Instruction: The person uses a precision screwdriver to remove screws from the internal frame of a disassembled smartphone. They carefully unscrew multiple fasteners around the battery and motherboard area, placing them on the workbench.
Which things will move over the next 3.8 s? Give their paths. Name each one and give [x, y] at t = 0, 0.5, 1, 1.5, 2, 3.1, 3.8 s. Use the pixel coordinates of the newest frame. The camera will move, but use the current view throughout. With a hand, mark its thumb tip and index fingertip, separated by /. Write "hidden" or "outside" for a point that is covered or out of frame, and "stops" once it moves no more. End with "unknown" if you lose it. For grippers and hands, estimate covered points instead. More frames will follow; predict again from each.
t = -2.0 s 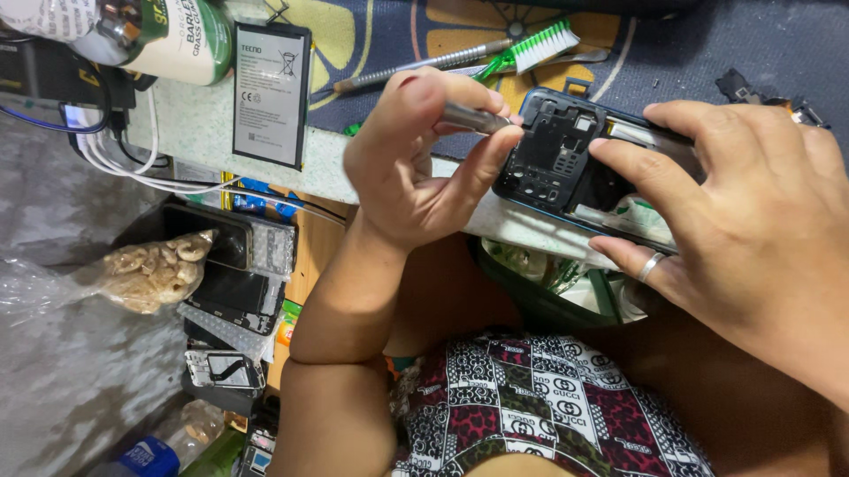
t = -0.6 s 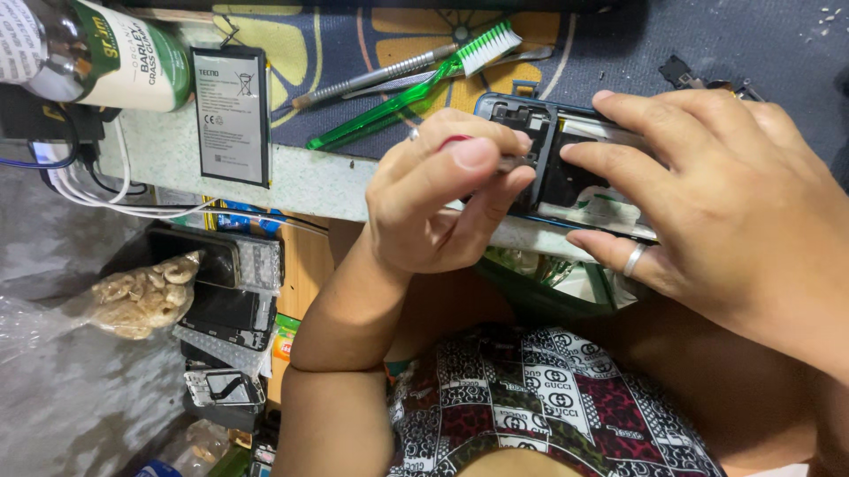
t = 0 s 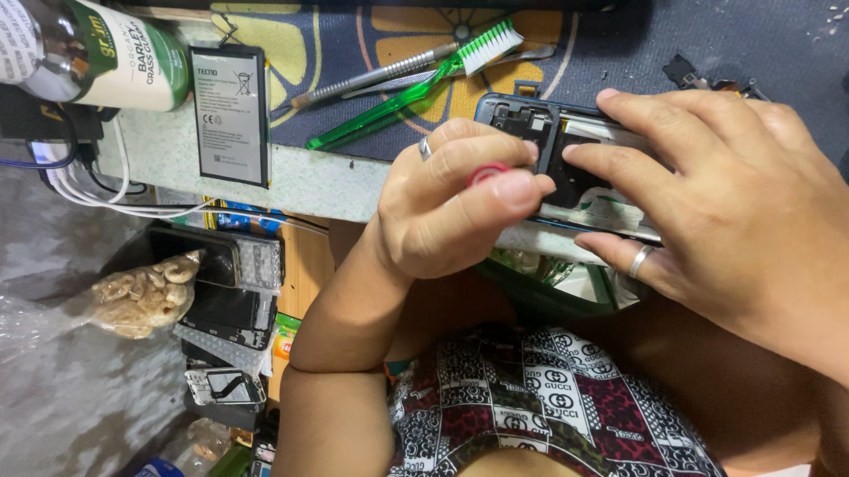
precision screwdriver with red cap: [496, 175] [472, 183] [460, 196] [501, 161] hidden [513, 175] [529, 164]
left hand: [544, 185]/[532, 183] [522, 183]/[473, 174] [507, 188]/[422, 202] [529, 167]/[500, 141] [526, 159]/[518, 146] [546, 182]/[530, 192] [544, 180]/[562, 174]
right hand: [591, 240]/[582, 146] [596, 231]/[585, 150] [592, 231]/[586, 145] [590, 231]/[583, 147] [593, 227]/[590, 133] [593, 245]/[585, 138] [616, 227]/[590, 141]

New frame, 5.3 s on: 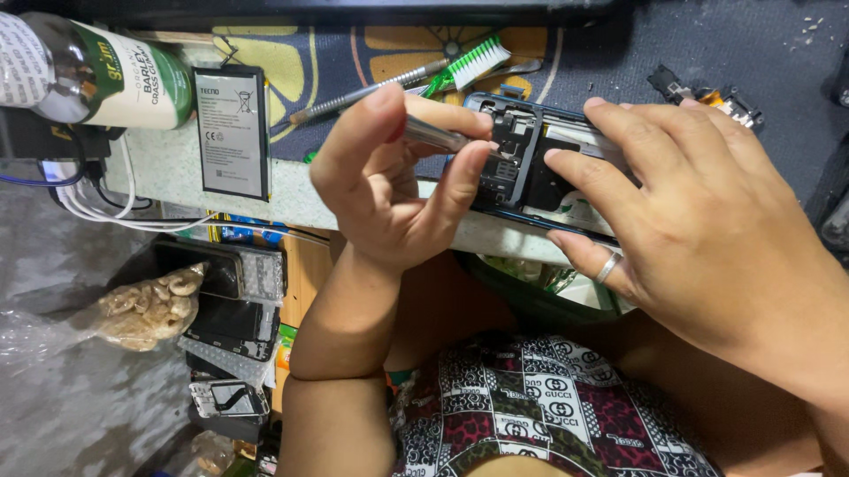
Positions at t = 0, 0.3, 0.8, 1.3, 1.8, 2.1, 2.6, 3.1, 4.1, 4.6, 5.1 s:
precision screwdriver with red cap: [440, 136] [415, 140] [409, 163] [403, 157] [342, 187] [381, 201] [388, 211] [374, 211] hidden hidden hidden
opened smartphone body: [564, 172] [564, 175] [564, 178] [564, 178] [544, 181] [538, 180] stops
blue phone frame: [564, 166] [564, 168] [564, 173] [564, 173] [545, 175] [541, 173] stops
left hand: [478, 151]/[379, 95] [460, 153]/[327, 110] [462, 178]/[315, 148] [453, 165]/[302, 143] [395, 188]/[247, 178] [424, 195]/[356, 198] [428, 203]/[355, 190] [423, 206]/[325, 208] [453, 188]/[400, 187] [451, 186]/[437, 178] [452, 182]/[426, 167]
right hand: [565, 241]/[565, 150] [562, 249]/[565, 153] [585, 158]/[599, 146] [630, 117]/[627, 108] [534, 251]/[540, 161] [530, 249]/[514, 159] [532, 242]/[508, 165] [520, 238]/[501, 160] stops

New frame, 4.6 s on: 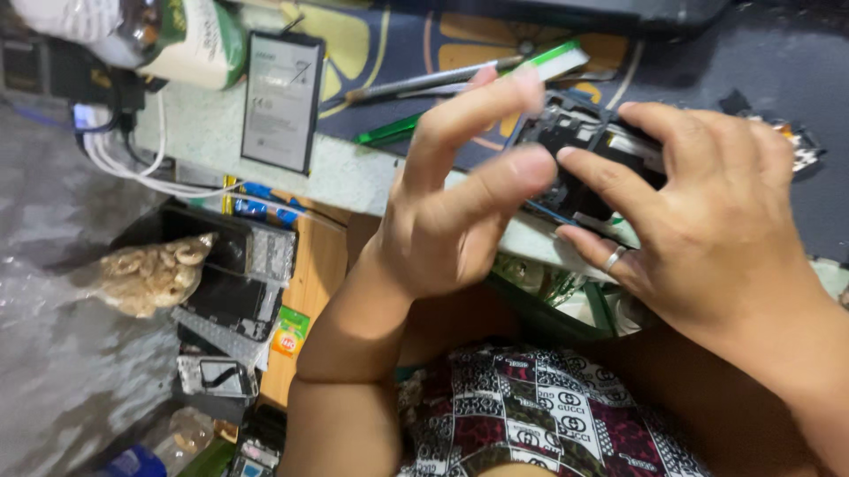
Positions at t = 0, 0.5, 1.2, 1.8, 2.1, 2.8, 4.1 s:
precision screwdriver with red cap: hidden hidden hidden [482, 159] [460, 151] [493, 191] [429, 191]
left hand: [526, 174]/[540, 159] [525, 171]/[524, 147] [517, 175]/[501, 139] [514, 182]/[475, 142] [491, 164]/[425, 109] [523, 201]/[417, 151] [469, 193]/[368, 174]
right hand: [568, 236]/[569, 157] [570, 233]/[566, 156] [574, 233]/[570, 152] [570, 234]/[566, 154] [573, 234]/[569, 154] [588, 200]/[593, 181] [599, 254]/[600, 167]

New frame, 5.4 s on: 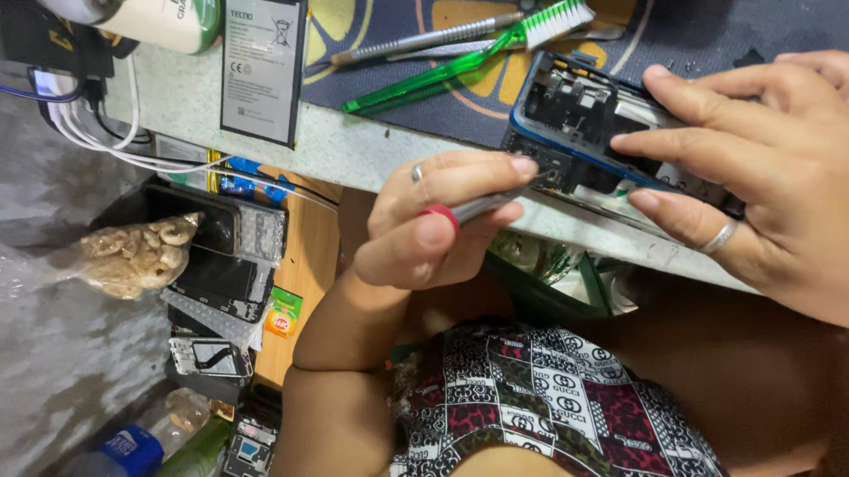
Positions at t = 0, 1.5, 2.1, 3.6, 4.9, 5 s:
precision screwdriver with red cap: [478, 207] [481, 164] [461, 135] [472, 173] hidden hidden
left hand: [517, 195]/[454, 205] [522, 169]/[487, 170] [497, 152]/[450, 94] [487, 171]/[490, 174] [520, 167]/[503, 130] [527, 173]/[529, 158]

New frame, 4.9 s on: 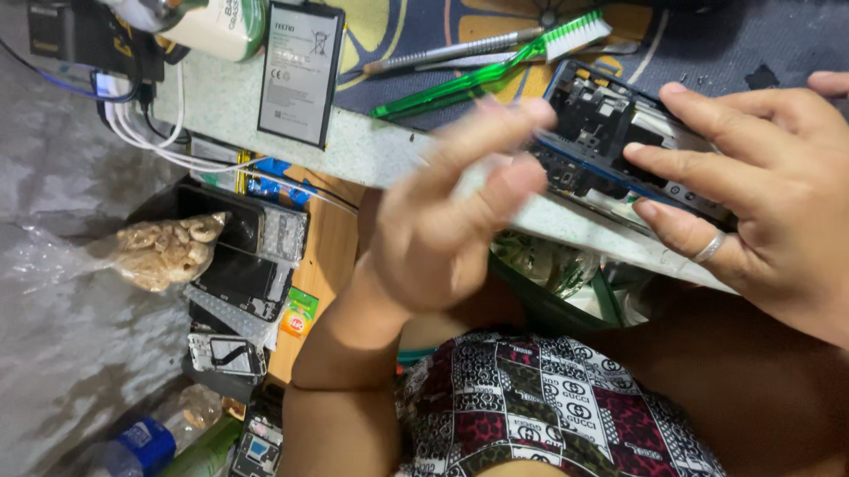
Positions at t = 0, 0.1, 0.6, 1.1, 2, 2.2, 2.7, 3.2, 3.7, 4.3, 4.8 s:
precision screwdriver with red cap: hidden hidden hidden hidden [427, 141] [411, 139] outside outside outside outside [453, 66]
opened smartphone body: [617, 175] [612, 167] [615, 170] [615, 169] [616, 165] [624, 165] [637, 179] [660, 158] [656, 148] [637, 167] [633, 163]
blue phone frame: [639, 142] [634, 134] [636, 137] [634, 139] [634, 136] [644, 136] [662, 154] [696, 136] [681, 123] [692, 140] [651, 138]
left hand: [528, 172]/[512, 136] [534, 177]/[536, 163] [527, 181]/[529, 154] [523, 179]/[495, 153] [480, 156]/[356, 105] [474, 151]/[330, 105] [797, 11]/outside [762, 35]/outside outside [756, 95]/outside [538, 99]/[577, 37]
right hand: [646, 210]/[644, 149] [645, 208]/[644, 147] [650, 208]/[645, 146] [646, 210]/[645, 148] [648, 210]/[645, 145] [646, 210]/[646, 141] [645, 233]/[653, 160] [675, 207]/[685, 120] [697, 207]/[692, 124] [686, 198]/[694, 128] [661, 215]/[662, 139]

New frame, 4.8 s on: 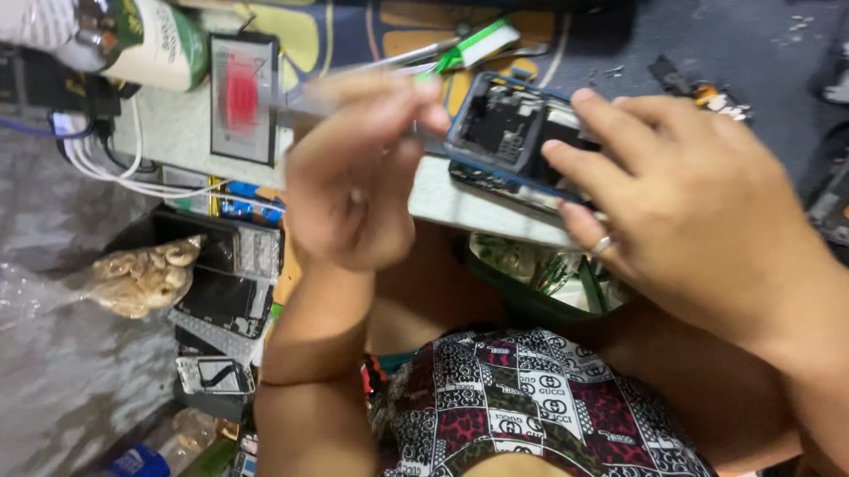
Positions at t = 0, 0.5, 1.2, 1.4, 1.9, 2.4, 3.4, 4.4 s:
precision screwdriver with red cap: [318, 110] [364, 201] [411, 199] [414, 197] [454, 191] [452, 189] [445, 197] [446, 196]
left hand: [422, 125]/[399, 83] [434, 180]/[289, 180] [451, 196]/[375, 187] [451, 194]/[379, 184] [460, 207]/[464, 200] [478, 202]/[470, 195] [484, 211]/[466, 193] [476, 202]/[456, 200]
right hand: [574, 216]/[562, 147] [570, 206]/[556, 153] [567, 212]/[563, 147] [565, 212]/[563, 147] [560, 208]/[558, 147] [564, 212]/[559, 149] [564, 210]/[564, 148] [551, 213]/[558, 140]

